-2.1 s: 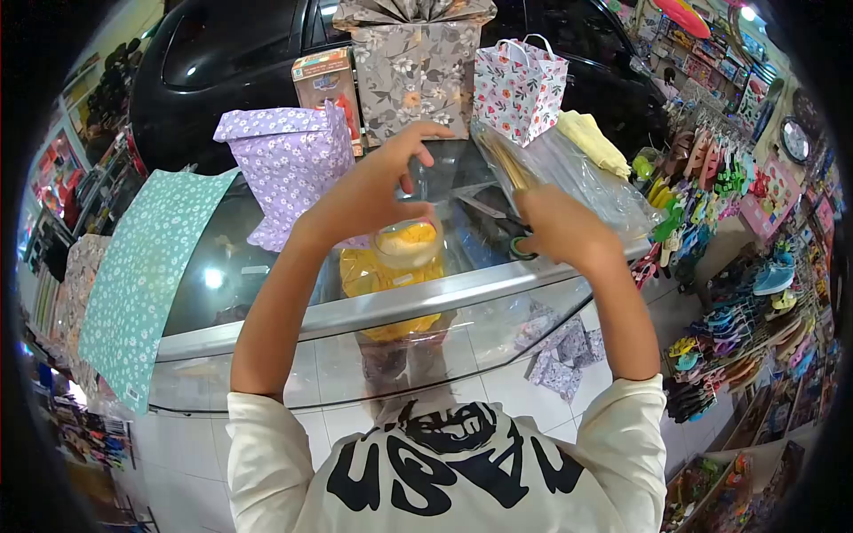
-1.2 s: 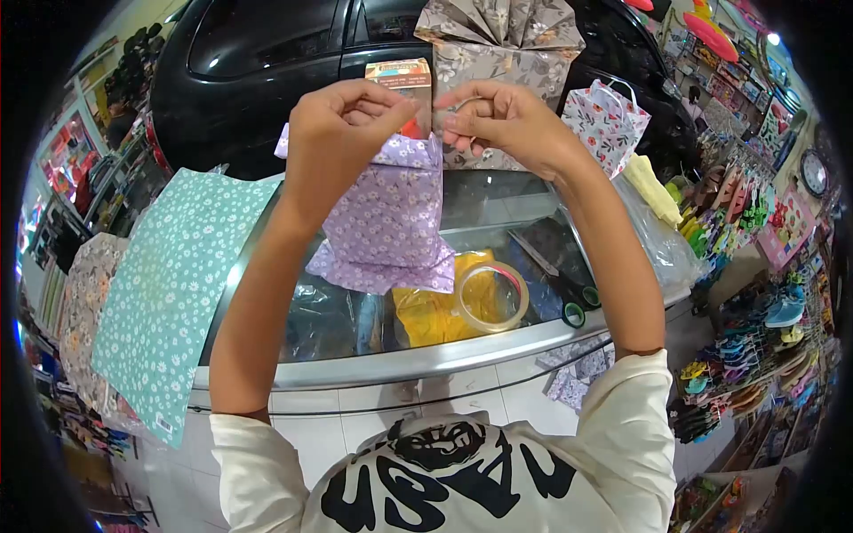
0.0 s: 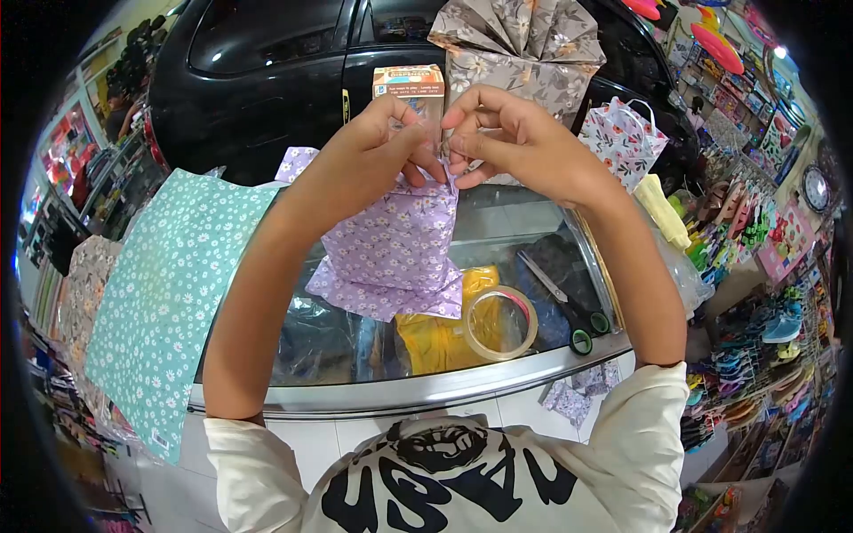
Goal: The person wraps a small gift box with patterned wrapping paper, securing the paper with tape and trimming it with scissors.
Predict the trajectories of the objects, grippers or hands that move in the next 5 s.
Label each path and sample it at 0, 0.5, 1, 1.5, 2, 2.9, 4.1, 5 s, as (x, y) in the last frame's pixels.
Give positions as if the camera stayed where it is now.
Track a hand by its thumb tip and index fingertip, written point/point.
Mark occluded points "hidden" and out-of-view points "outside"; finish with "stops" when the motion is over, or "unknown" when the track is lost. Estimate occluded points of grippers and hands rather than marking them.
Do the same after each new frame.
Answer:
gift wrapped in purple floral paper: (391, 240) (386, 237) (380, 237) (375, 243) (381, 239) (381, 237) (368, 231) (342, 263)
piece of clear tape: (441, 149) (427, 136) (414, 171) (411, 175) (413, 174) hidden hidden hidden
left hand: (427, 126)/(423, 137) (414, 123)/(400, 134) (397, 156)/(383, 164) (388, 166)/(376, 173) (383, 166)/(368, 167) (354, 198)/(388, 157) (313, 250)/(327, 201) (324, 258)/(331, 225)
right hand: (452, 143)/(446, 133) (433, 152)/(426, 131) (430, 180)/(437, 163) (423, 194)/(440, 178) (429, 174)/(449, 165) (474, 199)/(426, 185) (430, 195)/(433, 117) (352, 277)/(328, 254)

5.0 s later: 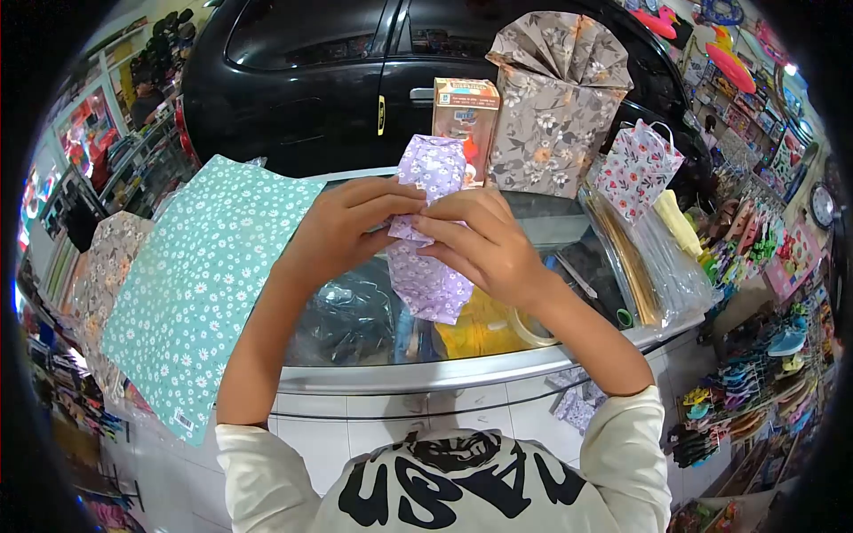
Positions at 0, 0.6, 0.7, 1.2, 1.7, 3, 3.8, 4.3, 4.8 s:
gift wrapped in purple floral paper: (431, 240) (421, 244) (417, 247) (419, 244) (417, 246) (407, 253) stops
left hand: (399, 240)/(414, 208) (412, 248)/(417, 210) (408, 244)/(416, 210) (402, 226)/(409, 210) (388, 217)/(400, 204) (392, 240)/(402, 230) (391, 234)/(399, 215) (391, 240)/(399, 227) (394, 246)/(398, 230)
right hand: (432, 255)/(420, 230) (435, 253)/(426, 229) (435, 252)/(426, 230) (432, 229)/(429, 216) (433, 227)/(428, 217) (416, 260)/(409, 241) (408, 256)/(414, 239) (417, 258)/(408, 237) (420, 255)/(416, 229)

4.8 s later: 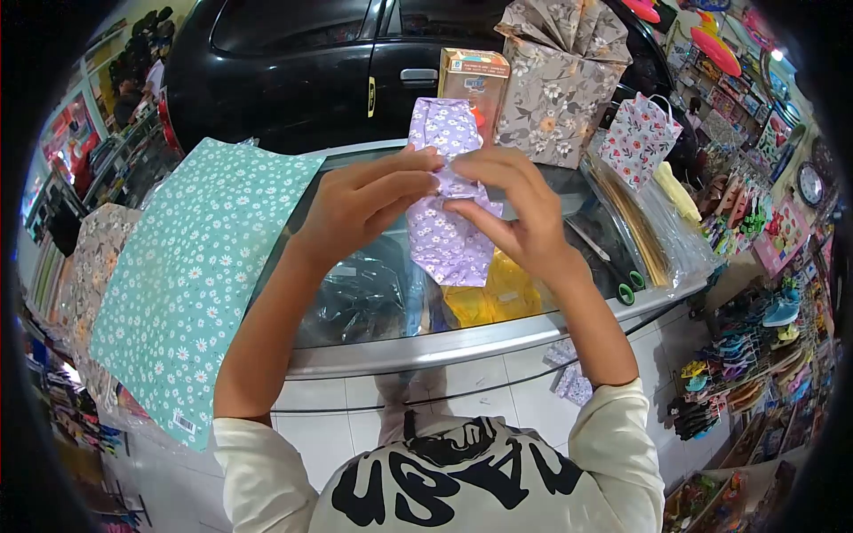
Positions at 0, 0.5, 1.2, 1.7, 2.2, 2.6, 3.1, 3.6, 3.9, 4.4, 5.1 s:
gift wrapped in purple floral paper: (446, 203) (451, 198) (456, 190) (461, 193) (460, 188) (460, 185) (457, 190) stops
left hand: (424, 200)/(431, 182) (439, 203)/(439, 187) (435, 196)/(435, 185) (443, 200)/(445, 187) (431, 194)/(434, 183) (434, 196)/(438, 182) (428, 193)/(443, 174) (435, 194)/(440, 176) (433, 190)/(431, 160) (434, 192)/(440, 161) (439, 186)/(442, 159)
right hand: (460, 204)/(459, 175) (469, 185)/(461, 179) (479, 184)/(465, 161) (470, 181)/(460, 162) (466, 177)/(444, 150) (459, 176)/(452, 149) (462, 195)/(446, 166) (458, 203)/(448, 171) (464, 198)/(465, 165) (474, 200)/(464, 172) (463, 191)/(471, 165)

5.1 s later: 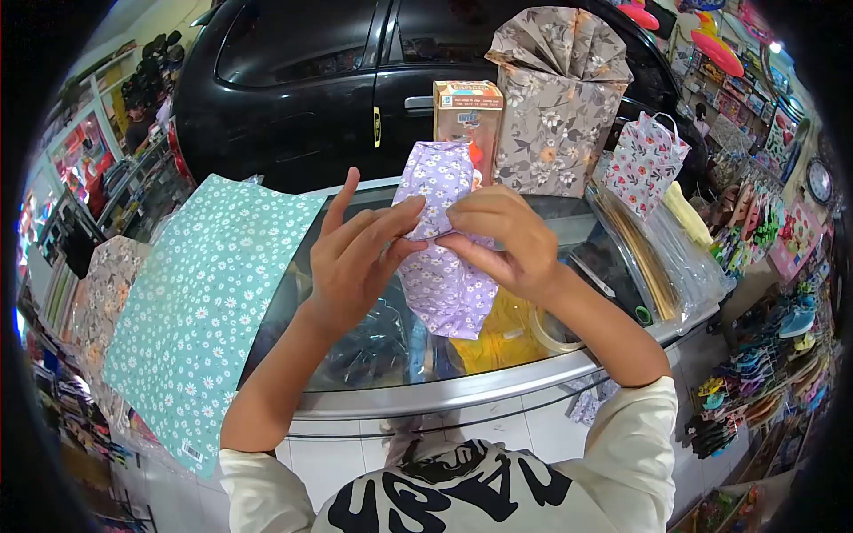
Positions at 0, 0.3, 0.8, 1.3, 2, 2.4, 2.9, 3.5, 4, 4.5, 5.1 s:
left hand: (421, 243)/(422, 216) (420, 247)/(427, 229) (419, 251)/(420, 230) (420, 222)/(424, 213) (434, 249)/(428, 224) (427, 255)/(426, 217) (412, 233)/(408, 214) (417, 236)/(423, 217) (425, 257)/(432, 220) (416, 248)/(429, 216) (417, 251)/(430, 191)
right hand: (446, 248)/(450, 223) (449, 250)/(450, 232) (441, 248)/(450, 234) (447, 219)/(452, 172) (465, 241)/(470, 230) (454, 238)/(459, 229) (445, 227)/(445, 208) (467, 238)/(452, 214) (462, 245)/(445, 216) (525, 258)/(516, 218) (581, 326)/(603, 286)

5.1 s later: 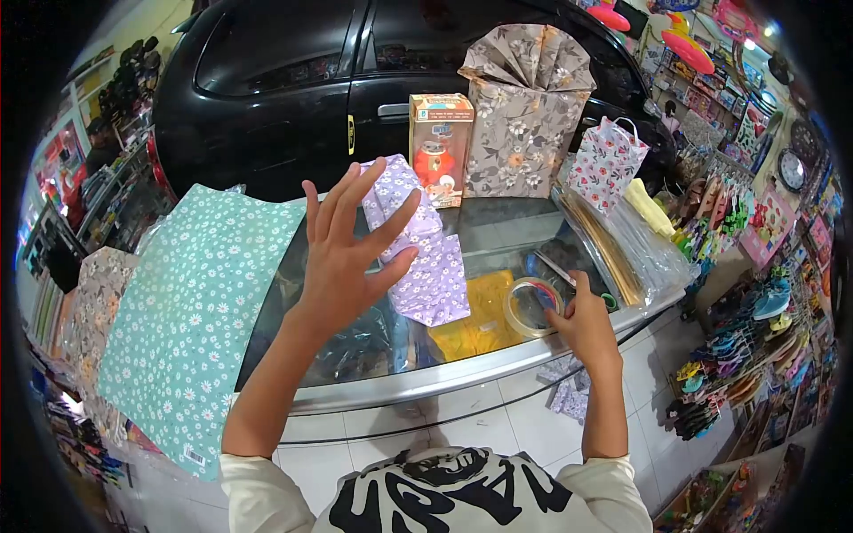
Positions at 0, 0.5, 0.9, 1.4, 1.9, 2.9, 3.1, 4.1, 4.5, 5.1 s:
roll of clear tape: (534, 306) (521, 313) (555, 372) (565, 394) (554, 346) (533, 318) (538, 308) stops
scissors with green and black handles: (568, 277) (568, 277) (568, 277) (568, 277) (568, 277) (568, 277) (568, 277) (594, 297) (629, 288) (623, 305)
left hand: (402, 251)/(413, 199) (440, 358)/(431, 322) (513, 385)/(518, 338) (547, 395)/(546, 362) (556, 364)/(545, 338) (554, 304)/(553, 291) (548, 307)/(543, 255) (551, 316)/(540, 243) (553, 317)/(538, 233) (556, 315)/(544, 233)
right hand: (551, 314)/(569, 276) (538, 321)/(553, 285) (559, 380)/(589, 336) (571, 366)/(568, 348) (552, 370)/(571, 357) (537, 311)/(551, 283) (533, 302)/(542, 275) (595, 315)/(598, 293) (630, 313)/(625, 284) (624, 350)/(624, 299)

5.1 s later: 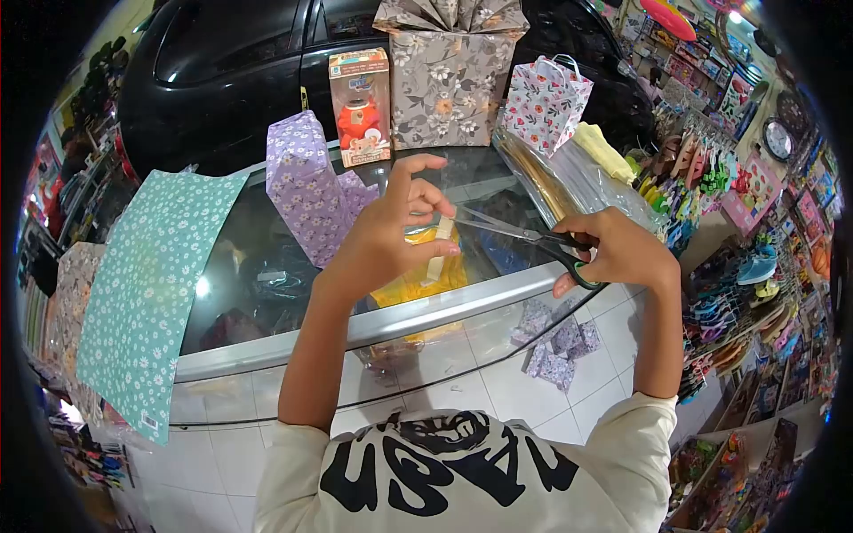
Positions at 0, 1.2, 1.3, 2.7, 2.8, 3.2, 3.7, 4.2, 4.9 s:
roll of clear tape: (439, 245) (469, 237) (476, 238) (423, 236) stops
scissors with green and black handles: (540, 240) (550, 236) (556, 239) hidden hidden hidden (491, 242) stops
piece of clear tape: hidden (481, 191) (490, 190) (326, 178) (307, 176) (275, 160) (288, 155) (296, 160) (304, 161)
left hand: (461, 255)/(439, 164) (479, 267)/(473, 167) (487, 266)/(489, 168) (325, 248)/(273, 182) (274, 208)/(240, 168) (255, 156)/(226, 117) (276, 155)/(255, 110) (286, 168)/(273, 118) (291, 176)/(285, 121)
right hand: (558, 298)/(559, 240) (572, 285)/(566, 228) (581, 287)/(576, 235) (343, 179)/(351, 189) (320, 179)/(325, 180) (295, 181)/(294, 167) (301, 167)/(302, 152) (312, 164)/(304, 159) (313, 165)/(311, 148)

